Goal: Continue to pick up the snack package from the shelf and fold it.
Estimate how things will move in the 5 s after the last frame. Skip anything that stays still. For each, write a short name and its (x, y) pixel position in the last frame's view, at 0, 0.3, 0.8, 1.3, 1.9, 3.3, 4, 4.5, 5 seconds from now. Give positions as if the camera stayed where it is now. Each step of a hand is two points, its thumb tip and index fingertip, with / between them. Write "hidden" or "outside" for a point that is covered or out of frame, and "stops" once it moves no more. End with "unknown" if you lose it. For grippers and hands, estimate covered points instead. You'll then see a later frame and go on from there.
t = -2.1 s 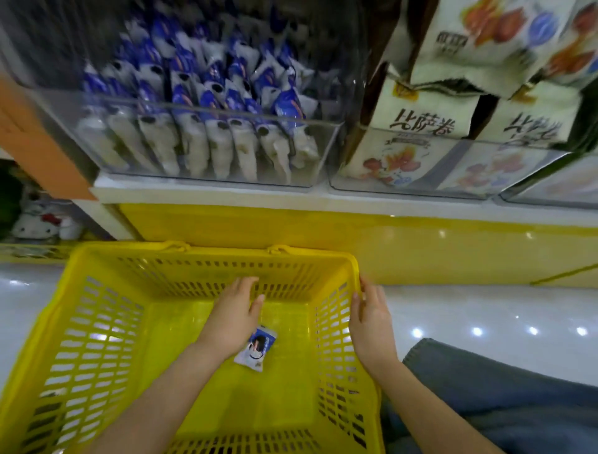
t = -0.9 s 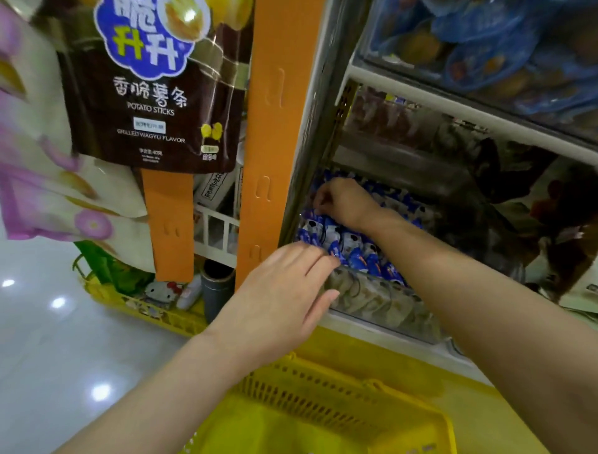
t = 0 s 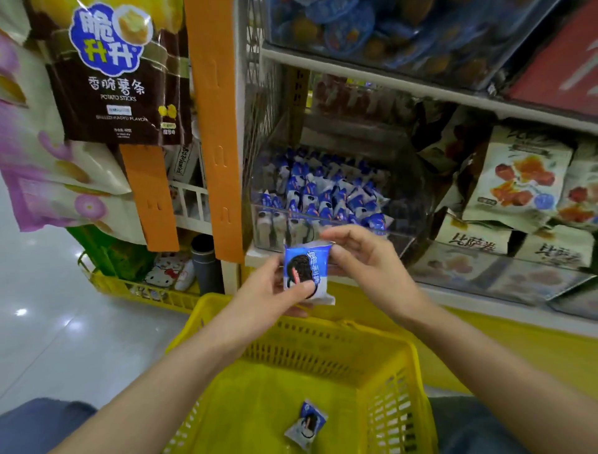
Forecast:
blue and white cookie packet: (307, 272) (305, 285) (308, 300) (307, 300) (310, 265) (307, 278) (311, 275) (309, 275) (311, 300)
left hand: (314, 280)/(313, 255) (312, 296)/(309, 268) (302, 262)/(300, 281) (307, 261)/(311, 277) (286, 255)/(292, 262) (309, 260)/(306, 266) (304, 271)/(316, 263) (312, 272)/(312, 266) (310, 276)/(313, 277)
right hand: (329, 245)/(318, 240) (314, 263)/(309, 262) (309, 268)/(311, 279) (315, 268)/(312, 276) (319, 285)/(323, 261) (309, 273)/(303, 254) (313, 272)/(317, 254) (315, 272)/(308, 254) (312, 277)/(306, 272)

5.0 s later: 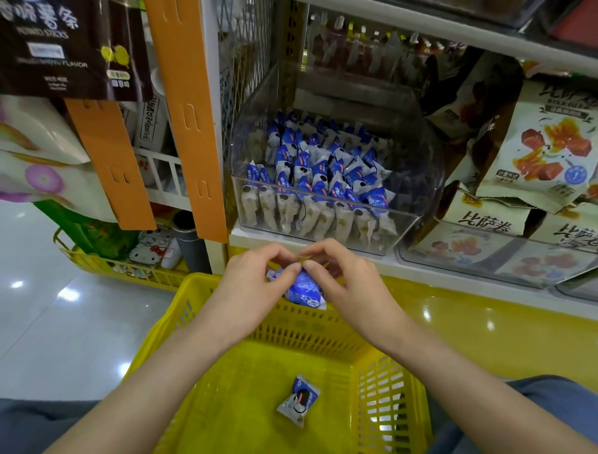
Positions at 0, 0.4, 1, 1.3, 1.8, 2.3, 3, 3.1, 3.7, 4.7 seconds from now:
blue and white cookie packet: (301, 286) (293, 270) (299, 279) (311, 261) (300, 242) (302, 191) (277, 136) (273, 145) hidden hidden
left hand: (300, 260)/(304, 261) (277, 242)/(277, 260) (292, 257)/(303, 263) (301, 241)/(313, 240) (294, 241)/(297, 218) (291, 190)/(293, 177) (277, 190)/(286, 164) (278, 191)/(287, 164) (278, 196)/(285, 171) (287, 192)/(292, 196)
right hand: (302, 262)/(295, 255) (296, 263)/(302, 245) (290, 279)/(302, 245) (300, 245)/(317, 226) (307, 232)/(302, 228) (313, 183)/(307, 188) (259, 138)/(279, 135) (259, 150)/(277, 155) (283, 137)/(287, 131) (313, 181)/(307, 182)

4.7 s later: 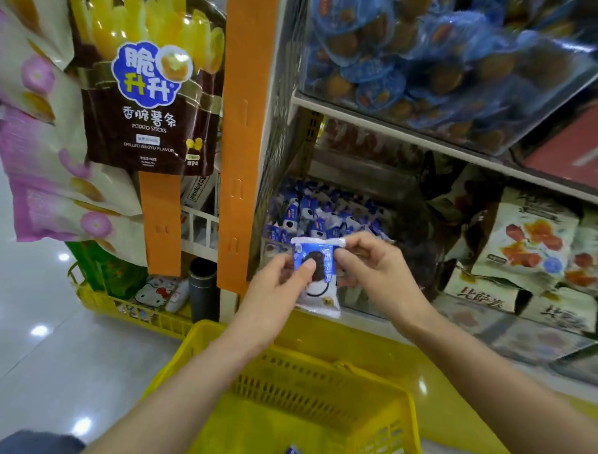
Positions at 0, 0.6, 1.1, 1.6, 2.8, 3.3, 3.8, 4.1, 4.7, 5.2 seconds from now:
blue and white cookie packet: (316, 273) (327, 336) (333, 296) (316, 308) (321, 288) (332, 297) (334, 308) (329, 314) (323, 298) (322, 304)
left hand: (313, 258)/(316, 261) (321, 295)/(324, 311) (329, 309)/(320, 295) (316, 288)/(316, 305) (309, 272)/(329, 285) (326, 292)/(328, 279) (336, 307)/(332, 288) (319, 304)/(325, 296) (304, 282)/(325, 291) (315, 280)/(317, 281)
right hand: (335, 250)/(331, 251) (333, 304)/(330, 312) (357, 286)/(356, 290) (314, 332)/(320, 296) (330, 314)/(331, 309) (344, 289)/(326, 286) (334, 300)/(329, 286) (325, 306)/(321, 286) (309, 322)/(331, 272) (330, 296)/(326, 295)

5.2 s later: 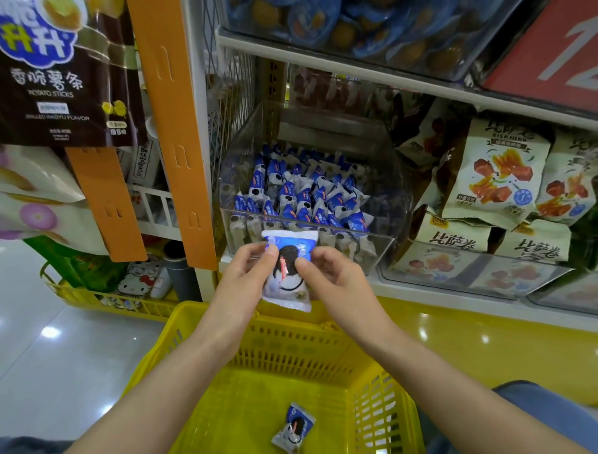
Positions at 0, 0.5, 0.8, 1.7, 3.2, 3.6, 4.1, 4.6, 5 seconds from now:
blue and white cookie packet: (289, 269) (266, 246) (231, 222) (256, 223) (263, 248) (255, 238) (248, 231) (271, 257) (291, 290)
blue and white cookie packet: hidden hidden hidden (307, 174) (328, 183) (281, 183) (275, 183) hidden hidden
left hand: (278, 245)/(284, 246) (268, 240)/(273, 239) (230, 214)/(237, 214) (248, 224)/(251, 215) (266, 236)/(265, 226) (262, 227)/(257, 217) (255, 219)/(248, 206) (271, 240)/(270, 233) (292, 278)/(294, 264)
right hand: (295, 260)/(292, 259) (309, 220)/(307, 204) (280, 182)/(289, 186) (307, 161)/(323, 146) (327, 181)/(325, 177) (277, 180)/(288, 178) (262, 186)/(273, 177) (282, 187)/(273, 186) (299, 273)/(297, 265)

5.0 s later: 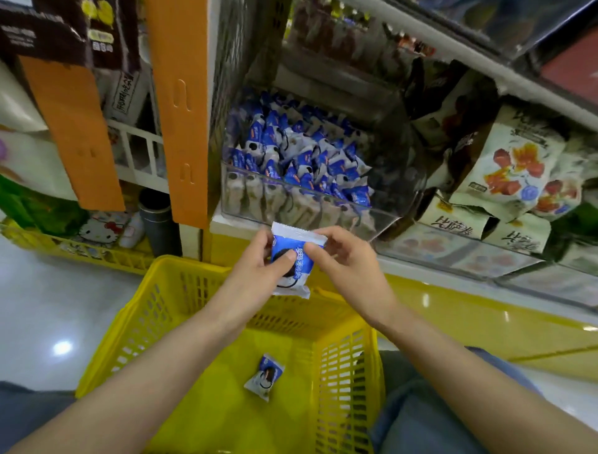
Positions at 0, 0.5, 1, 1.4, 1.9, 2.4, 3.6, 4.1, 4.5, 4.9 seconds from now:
blue and white cookie packet: (293, 260) (290, 296) (306, 250) (297, 276) (299, 303) (313, 267) (294, 269) (303, 266) (305, 277) (303, 282)
left hand: (294, 248)/(299, 235) (294, 259)/(293, 273) (294, 261)/(289, 247) (282, 253)/(290, 260) (296, 264)/(300, 275) (286, 263)/(278, 261) (294, 265)/(303, 248) (295, 264)/(291, 236) (292, 266)/(299, 251) (299, 277)/(310, 253)
right hand: (303, 243)/(302, 236) (301, 268)/(299, 271) (334, 246)/(331, 249) (299, 292)/(312, 245) (301, 269)/(300, 271) (334, 245)/(338, 253) (301, 267)/(308, 244) (302, 263)/(302, 259) (306, 261)/(309, 270) (302, 267)/(306, 270)

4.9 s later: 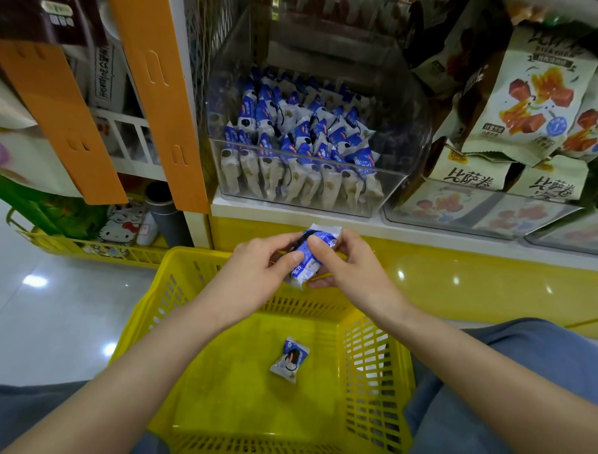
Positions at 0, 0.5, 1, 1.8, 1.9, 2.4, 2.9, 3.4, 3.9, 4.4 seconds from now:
blue and white cookie packet: (309, 255) (307, 259) (308, 256) (299, 229) (300, 221) (307, 75) (283, 106) hidden hidden hidden
left hand: (303, 249)/(313, 224) (295, 253)/(312, 225) (296, 245)/(299, 232) (291, 219)/(307, 209) (291, 210)/(304, 202) (276, 145)/(275, 118) (271, 157)/(274, 146) (271, 154)/(275, 140) (271, 153)/(276, 136) (274, 163)/(278, 144)
right hand: (305, 239)/(313, 244) (303, 251)/(312, 250) (299, 257)/(316, 255) (298, 245)/(324, 193) (304, 234)/(313, 200) (308, 77)/(318, 65) (279, 111)/(290, 109) (278, 111)/(285, 122) (295, 123)/(303, 127) (307, 115)/(306, 111)

